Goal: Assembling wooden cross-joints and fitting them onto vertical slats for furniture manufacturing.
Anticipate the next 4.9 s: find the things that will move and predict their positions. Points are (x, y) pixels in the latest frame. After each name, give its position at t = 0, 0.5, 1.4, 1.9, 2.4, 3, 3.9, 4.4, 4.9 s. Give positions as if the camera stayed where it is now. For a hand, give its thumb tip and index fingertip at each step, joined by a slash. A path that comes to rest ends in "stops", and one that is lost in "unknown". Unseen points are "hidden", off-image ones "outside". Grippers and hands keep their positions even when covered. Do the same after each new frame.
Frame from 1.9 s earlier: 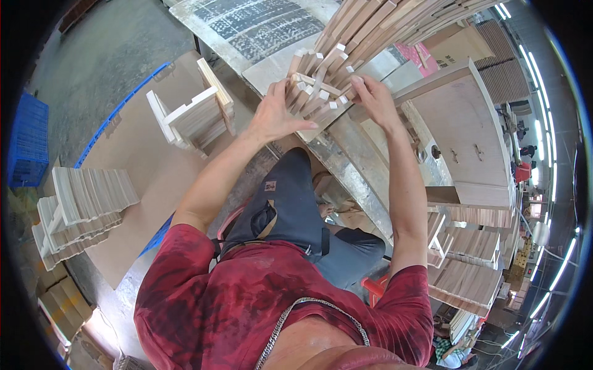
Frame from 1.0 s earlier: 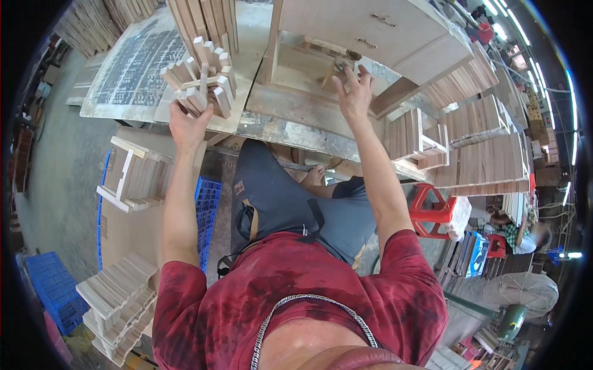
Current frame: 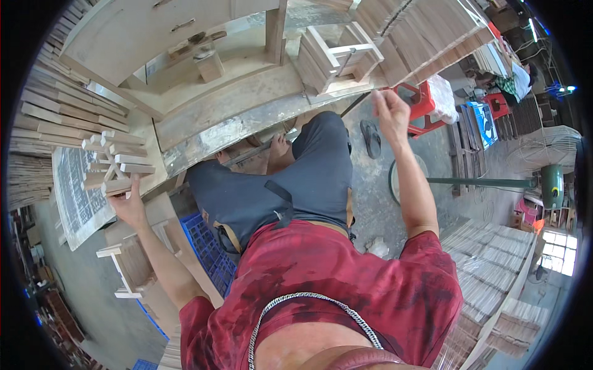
H-shaped wooden piece: (119, 271) (119, 266) (258, 162) (246, 145) (213, 83) (199, 64) (183, 152) (90, 139) (99, 153)
H-shaped wooden piece: (352, 49) (360, 48) (259, 149) (251, 143) (220, 83) (222, 54) (202, 149) (105, 107) (113, 130)
left hand: (134, 175)/(116, 180) (117, 275)/(104, 283) (256, 188)/(246, 177) (241, 154)/(245, 158) (205, 111)/(196, 113) (195, 74)/(186, 80) (153, 169)/(167, 169) (139, 176)/(114, 188) (140, 180)/(118, 186)
right hand: (376, 92)/(375, 104) (376, 51)/(372, 39) (270, 167)/(262, 150) (258, 154)/(253, 145) (255, 57)/(236, 77) (242, 29)/(230, 44) (228, 110)/(204, 116) (105, 104)/(96, 108) (103, 126)/(103, 126)

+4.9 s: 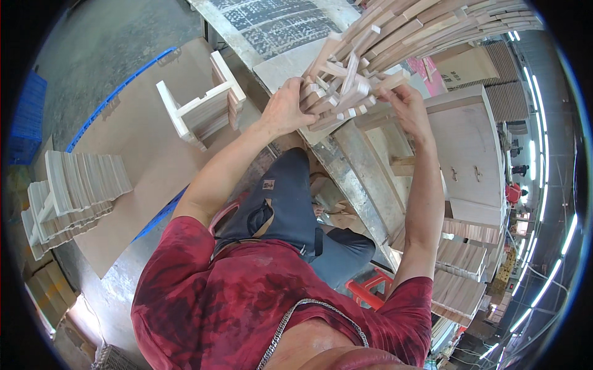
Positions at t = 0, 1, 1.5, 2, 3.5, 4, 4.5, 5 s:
short bundle of nested wooden cross frames: (334, 92) (336, 93) (341, 94) (341, 97) (334, 93) (333, 89) outside hidden
H-shaped wooden piece: (351, 74) (345, 80) (350, 85) (351, 90) hidden hidden hidden hidden
H-shaped wooden piece: (359, 81) (355, 87) (360, 89) (360, 97) hidden hidden hidden hidden
left hand: (314, 116)/(301, 83) (311, 118)/(302, 87) (312, 119)/(301, 87) (313, 122)/(303, 91) (310, 127)/(302, 87) (312, 125)/(301, 86) (244, 41)/outside unknown
right hand: (383, 88)/(377, 82) (379, 93)/(378, 84) (385, 95)/(381, 91) (384, 106)/(383, 102) (327, 129)/(338, 121) (337, 117)/(335, 87) (408, 47)/(441, 55) (407, 16)/(444, 31)

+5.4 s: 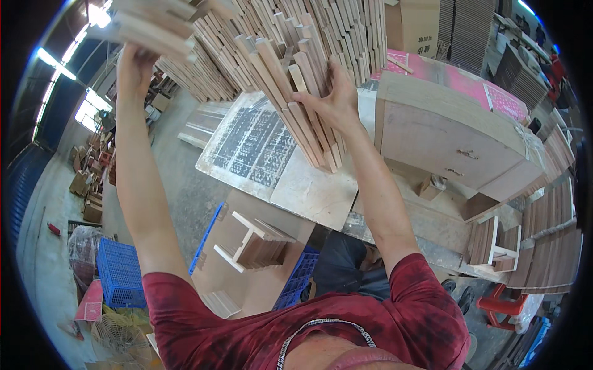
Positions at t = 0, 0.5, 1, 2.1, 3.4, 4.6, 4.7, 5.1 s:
short bundle of nested wooden cross frames: (158, 23) (259, 20) (257, 23) hidden hidden (240, 39) (246, 40) (240, 33)
left hand: (134, 38)/(143, 28) (209, 15)/(224, 8) (214, 21)/(241, 11) unknown
right hand: (295, 98)/(332, 60) (301, 98)/(335, 65) (303, 102)/(337, 69) (298, 106)/(329, 67) (298, 107)/(322, 67) (302, 104)/(323, 66) (305, 102)/(326, 67) (307, 104)/(328, 67)

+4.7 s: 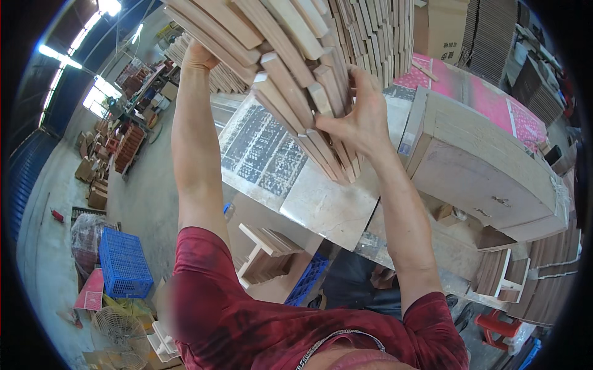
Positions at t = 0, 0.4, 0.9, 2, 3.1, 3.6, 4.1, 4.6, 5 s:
short bundle of nested wooden cross frames: (255, 32) (248, 23) (207, 35) (288, 28) (259, 54) stops
left hand: (198, 19)/(224, 10) (212, 23)/(226, 16) (213, 37)/(230, 27) (246, 14)/(266, 12) (298, 91)/(273, 51) (243, 111)/(281, 74) (285, 127)/(234, 88) (322, 122)/(237, 89) (306, 118)/(231, 88)
right hand: (324, 115)/(351, 73) (326, 117)/(354, 73) (304, 125)/(333, 77) (337, 97)/(353, 61) (303, 126)/(351, 89) (279, 190)/(322, 136) (290, 189)/(322, 137) (325, 90)/(340, 64) (300, 110)/(332, 63)

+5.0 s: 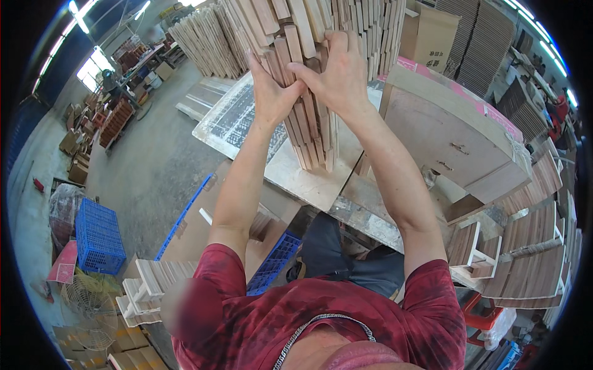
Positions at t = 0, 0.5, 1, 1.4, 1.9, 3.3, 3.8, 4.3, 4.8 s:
short bundle of nested wooden cross frames: (283, 18) (283, 18) (283, 5) (277, 8) hidden hidden hidden hidden hidden
H-shaped wooden piece: hidden hidden hidden hidden hidden (226, 208) (231, 197) (297, 255) (404, 267)
H-shaped wooden piece: (485, 257) (485, 257) (485, 257) (485, 257) (485, 257) (485, 257) (482, 257) (457, 279) (404, 275)
left hand: (302, 77)/(248, 47) (314, 83)/(251, 52) (267, 8)/(259, 2) (283, 27)/(254, 17) (310, 125)/(265, 92) (300, 183)/(272, 156) (228, 211)/(222, 207) (293, 264)/(295, 254) (386, 277)/(390, 268)
right hand: (300, 66)/(327, 37) (302, 65)/(349, 39) (289, 13)/(324, 1) (295, 23)/(340, 11) (325, 86)/(355, 77) (493, 265)/(497, 256) (494, 260)/(496, 256) (447, 268)/(450, 270) (400, 279)/(400, 272)

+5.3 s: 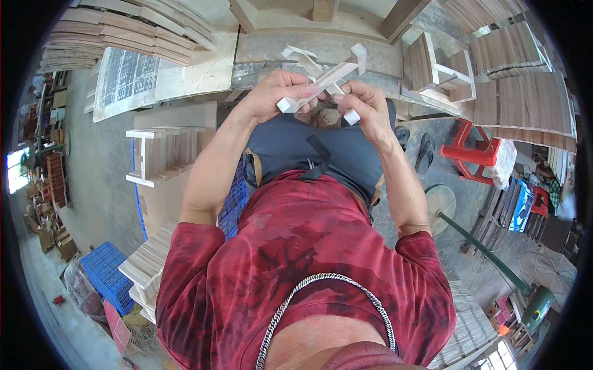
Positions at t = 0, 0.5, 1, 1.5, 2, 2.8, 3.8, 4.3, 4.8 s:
tall stack of nested wooden cross frames: (139, 32) (139, 32) (139, 32) (139, 32) (139, 32) (139, 32) (148, 25) (154, 16) outside
H-shaped wooden piece: (322, 83) (318, 66) outside outside outside (295, 48) (302, 48) (282, 52) (229, 65)
H-shaped wooden piece: (326, 83) (324, 65) (332, 0) outside outside (279, 53) (280, 50) (253, 52) (205, 62)
left hand: (314, 90)/(320, 98) (308, 69)/(314, 76) (318, 13)/(302, 19) (319, 7)/(306, 8) (313, 3)/(298, 5) (213, 72)/(211, 78) (201, 36)/(158, 39) (204, 28)/(161, 30) (206, 4)/(168, 7)
right hand: (338, 98)/(338, 102) (340, 74)/(335, 83) (369, 1)/(357, 5) outside/(366, 0) outside/(350, 0) (324, 59)/(323, 52) (334, 58)/(334, 51) (318, 63)/(318, 53) (266, 71)/(266, 62)

